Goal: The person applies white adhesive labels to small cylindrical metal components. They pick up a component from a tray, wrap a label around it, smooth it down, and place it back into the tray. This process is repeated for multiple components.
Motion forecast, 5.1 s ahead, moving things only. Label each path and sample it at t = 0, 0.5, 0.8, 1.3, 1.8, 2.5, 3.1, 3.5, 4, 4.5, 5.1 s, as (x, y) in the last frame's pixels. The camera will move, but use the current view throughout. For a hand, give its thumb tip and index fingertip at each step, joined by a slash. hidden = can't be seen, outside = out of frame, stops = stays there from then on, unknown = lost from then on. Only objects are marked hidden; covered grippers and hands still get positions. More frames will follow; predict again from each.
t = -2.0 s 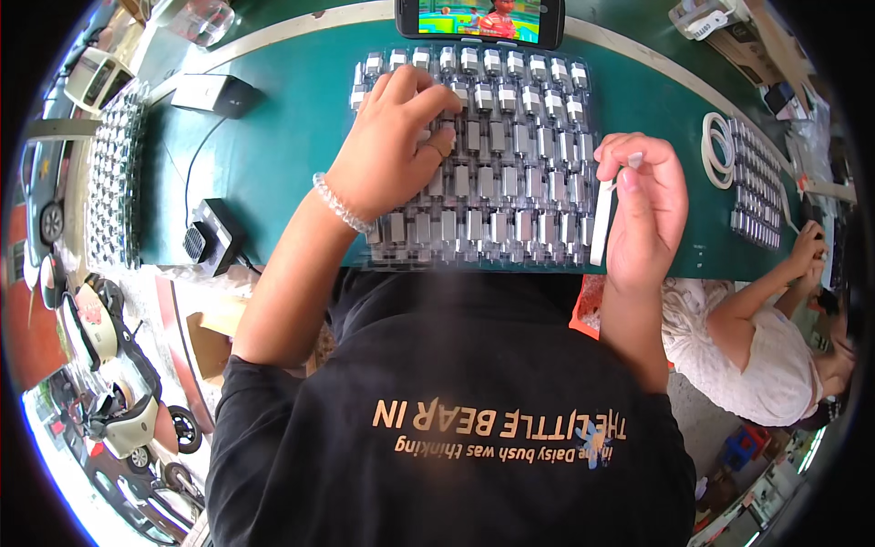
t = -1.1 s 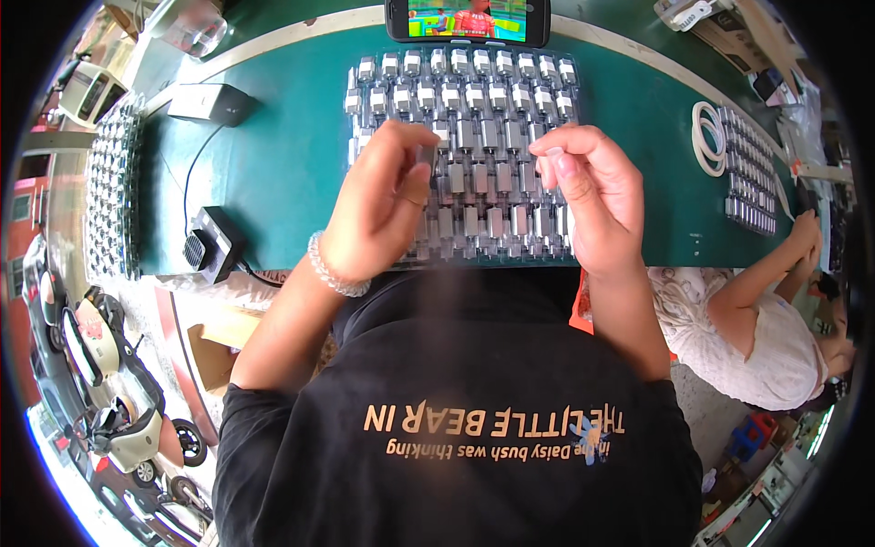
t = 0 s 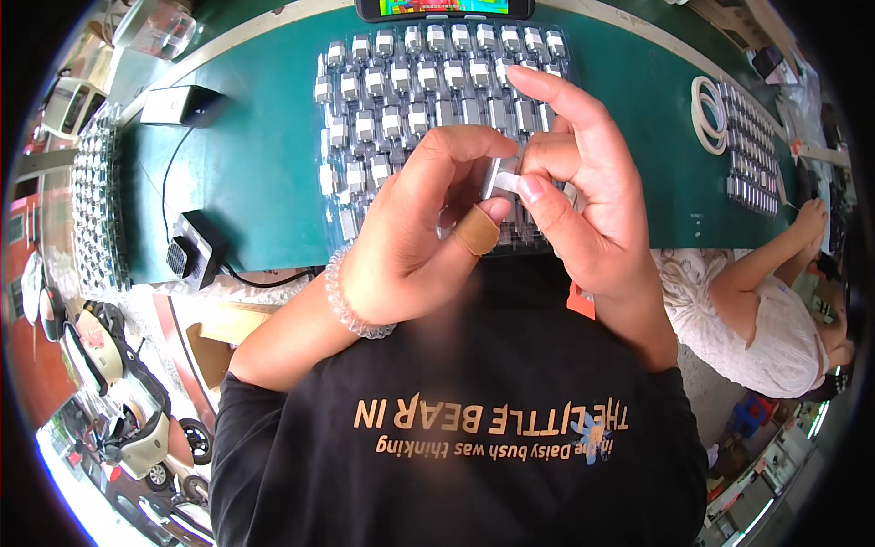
white tape roll: (569, 200) (565, 204) (557, 207) (554, 214) (575, 217) (588, 212) hidden hidden hidden hidden (609, 237)
small cylindrical metal motor: (500, 179) (498, 188) (492, 209) (505, 191) (499, 190) (519, 194) (518, 191) (532, 191) (536, 200) (546, 216) (540, 207)
left hand: (495, 205)/(507, 151) (494, 212)/(508, 159) (493, 214)/(521, 172) (498, 222)/(506, 173) (497, 223)/(493, 165) (510, 223)/(516, 165) (520, 218)/(527, 171) (536, 217)/(543, 173) (533, 228)/(543, 173) (538, 246)/(551, 177) (535, 236)/(561, 168)
right hand: (525, 183)/(517, 86) (516, 187)/(510, 87) (494, 196)/(481, 127) (503, 205)/(512, 185) (525, 197)/(539, 206) (532, 198)/(537, 204) (537, 195)/(548, 199) (554, 192)/(559, 191) (577, 197)/(583, 202) (565, 213)/(570, 219) (561, 216)/(573, 219)

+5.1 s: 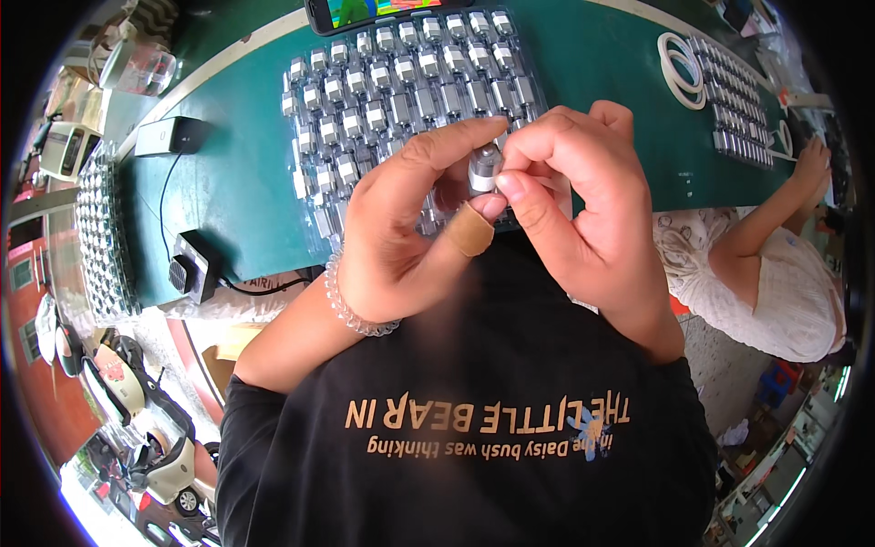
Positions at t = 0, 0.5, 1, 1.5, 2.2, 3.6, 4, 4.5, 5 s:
white tape roll: (561, 189) (512, 193) (524, 192) (543, 204) (536, 205) (528, 212) (529, 205) (533, 197) (521, 210)
small cylindrical metal motor: (484, 171) (453, 184) (458, 189) (462, 189) (460, 184) (460, 185) (466, 177) (467, 174) (463, 184)
left hand: (488, 203)/(495, 128) (465, 194)/(449, 166) (466, 209)/(448, 173) (452, 217)/(448, 172) (455, 215)/(442, 158) (444, 198)/(449, 184) (449, 187)/(443, 171) (462, 205)/(457, 149) (453, 213)/(462, 161)
right hand: (505, 175)/(518, 177) (479, 185)/(493, 186) (487, 181)/(495, 185) (487, 177)/(495, 178) (488, 181)/(497, 178) (481, 196)/(493, 190) (480, 190)/(498, 181) (489, 183)/(504, 176) (485, 192)/(499, 183)

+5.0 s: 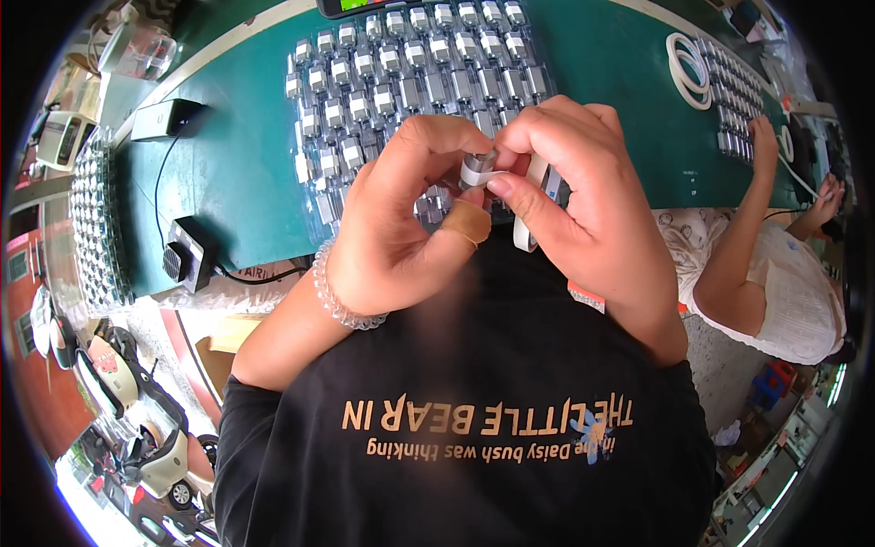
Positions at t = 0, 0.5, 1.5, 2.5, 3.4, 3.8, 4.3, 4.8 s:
white tape roll: (536, 198) (537, 206) (518, 226) (496, 146) (529, 166) (531, 181) (527, 175) (517, 170)
small cylindrical metal motor: (477, 170) (479, 175) (474, 158) (444, 145) (440, 154) (438, 172) (449, 163) (454, 172)
left hand: (465, 199)/(478, 145) (456, 201)/(475, 143) (466, 182)/(451, 163) (433, 145)/(462, 100) (451, 188)/(420, 123) (442, 220)/(392, 153) (443, 209)/(419, 140) (464, 198)/(437, 146)
right hand: (500, 179)/(514, 169) (502, 186)/(520, 177) (485, 174)/(494, 157) (488, 156)/(517, 95) (479, 151)/(485, 160) (471, 169)/(484, 173) (475, 167)/(487, 170) (491, 168)/(495, 168)

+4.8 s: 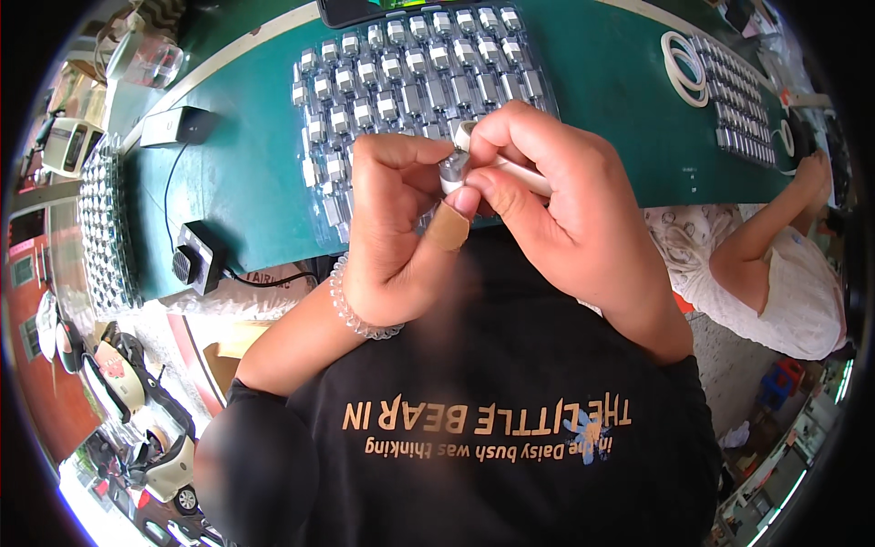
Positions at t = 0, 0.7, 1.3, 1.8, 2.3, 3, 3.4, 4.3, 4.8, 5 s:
white tape roll: (514, 168) (507, 152) (528, 94) (517, 115) (594, 97) (592, 96) (592, 95) (559, 135) (538, 141) (536, 144)
small cylindrical metal motor: (454, 172) (459, 155) (573, 249) (492, 203) (376, 147) hidden hidden hidden hidden hidden
small cylindrical metal motor: (412, 100) (412, 100) (412, 100) (412, 100) (412, 100) (412, 100) (432, 102) (491, 113) (483, 130) (478, 134)
left hand: (464, 197)/(437, 148) (469, 170)/(459, 143) (569, 272)/(571, 238) (486, 219)/(489, 162) (373, 150)/(377, 134) (376, 142)/(372, 134) (414, 118)/(401, 91) (492, 135)/(495, 78) (483, 147)/(489, 105) (482, 152)/(487, 111)
right hand: (489, 168)/(493, 168) (492, 157)/(494, 152) (521, 91)/(518, 92) (505, 140)/(526, 109) (659, 106)/(631, 83) (657, 98)/(625, 85) (655, 102)/(623, 89) (541, 124)/(519, 110) (537, 142)/(524, 64) (532, 146)/(518, 64)

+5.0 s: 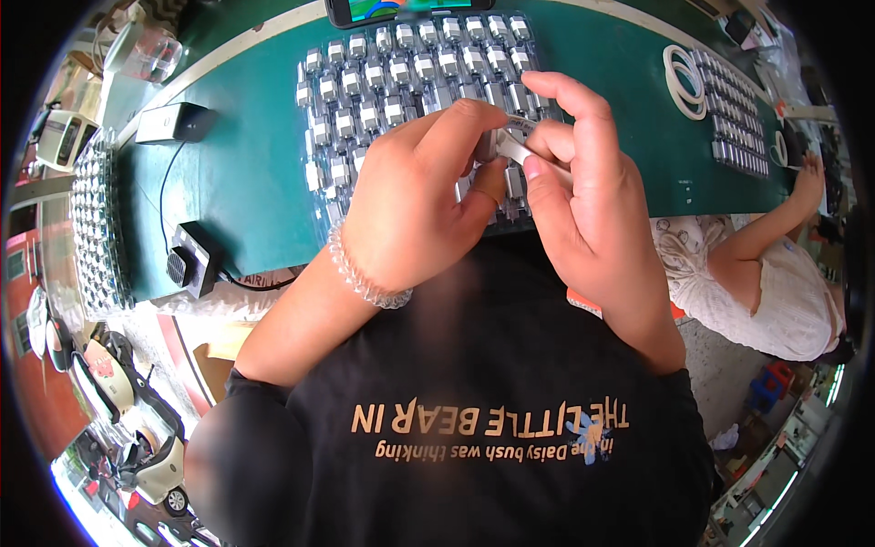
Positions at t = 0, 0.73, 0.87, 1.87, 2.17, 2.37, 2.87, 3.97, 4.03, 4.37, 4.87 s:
white tape roll: (547, 159) (553, 164) (553, 167) (559, 162) (549, 160) (548, 159) (552, 158) (540, 167) (539, 168) (545, 173) (556, 182)
small cylindrical metal motor: (489, 145) (504, 160) (503, 164) (510, 149) (499, 147) (494, 141) (484, 137) (493, 159) (490, 162) (487, 171) (492, 185)
left hand: (491, 163)/(500, 123) (501, 190)/(512, 140) (497, 195)/(507, 142) (509, 178)/(492, 143) (506, 167)/(488, 151) (496, 156)/(483, 143) (473, 156)/(488, 140) (486, 183)/(509, 131) (482, 182)/(504, 134) (492, 197)/(482, 151) (490, 221)/(480, 165)
right hand: (542, 159)/(534, 79) (536, 158)/(532, 100) (533, 161)/(528, 118) (515, 158)/(511, 147) (510, 148)/(503, 134) (515, 149)/(502, 137) (510, 148)/(505, 145) (499, 163)/(483, 141) (499, 164)/(482, 144) (516, 163)/(493, 135) (521, 178)/(499, 161)

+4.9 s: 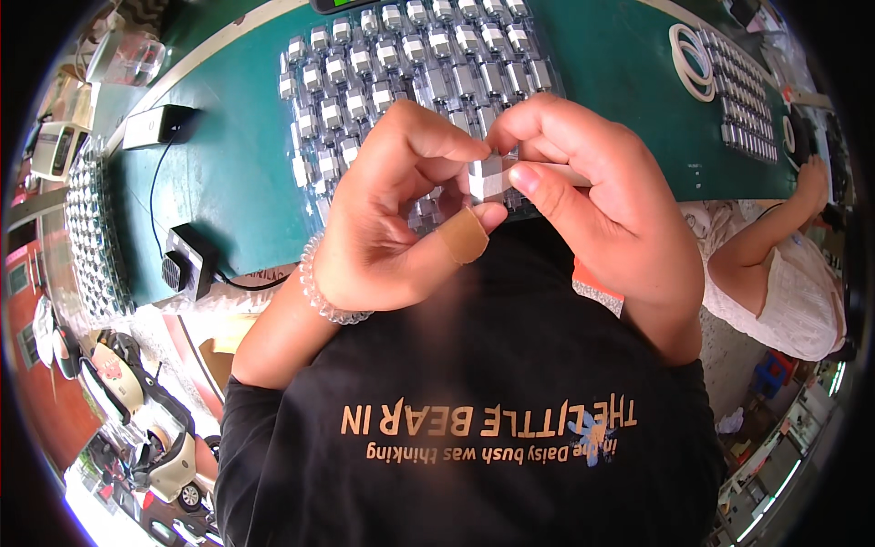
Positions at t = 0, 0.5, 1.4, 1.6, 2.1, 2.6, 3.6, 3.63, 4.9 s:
white tape roll: (561, 172) (556, 153) (536, 140) (538, 140) (555, 131) (551, 133) (552, 132) (551, 130) (572, 138)
small cylindrical metal motor: (489, 178) (498, 149) (475, 140) (479, 130) (472, 121) (474, 125) hidden hidden (482, 134)
left hand: (489, 216)/(475, 156) (495, 182)/(493, 119) (485, 158)/(489, 106) (491, 154)/(486, 101) (483, 159)/(453, 98) (477, 170)/(448, 102) (484, 160)/(490, 115) (483, 159)/(490, 116) (501, 171)/(457, 115)
right hand: (521, 168)/(497, 150) (516, 152)/(503, 137) (505, 135)/(505, 118) (509, 134)/(506, 115) (522, 118)/(511, 108) (524, 116)/(511, 107) (506, 139)/(500, 118) (506, 136)/(501, 116) (523, 128)/(501, 119)

